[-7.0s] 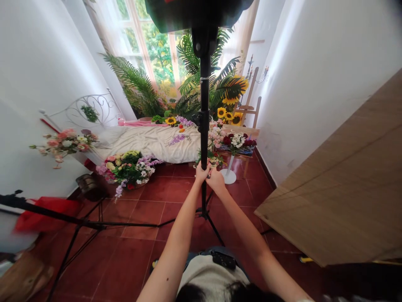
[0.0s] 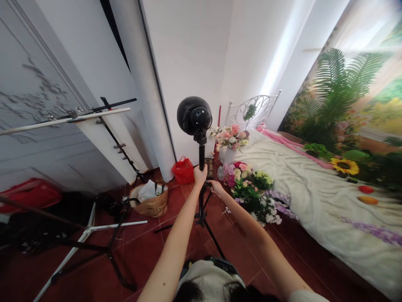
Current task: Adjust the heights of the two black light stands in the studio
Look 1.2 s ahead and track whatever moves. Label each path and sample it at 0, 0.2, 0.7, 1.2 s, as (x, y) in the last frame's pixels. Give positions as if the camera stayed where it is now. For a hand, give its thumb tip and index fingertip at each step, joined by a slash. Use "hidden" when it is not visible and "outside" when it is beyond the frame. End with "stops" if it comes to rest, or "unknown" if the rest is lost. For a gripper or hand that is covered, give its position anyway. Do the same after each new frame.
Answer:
left hand: (206, 165)/(206, 170) (208, 166)/(206, 171) (210, 169)/(207, 173) (203, 187)/(201, 185)
right hand: (209, 180)/(207, 183) (210, 180)/(208, 182) (208, 182)/(207, 181) (201, 185)/(201, 178)

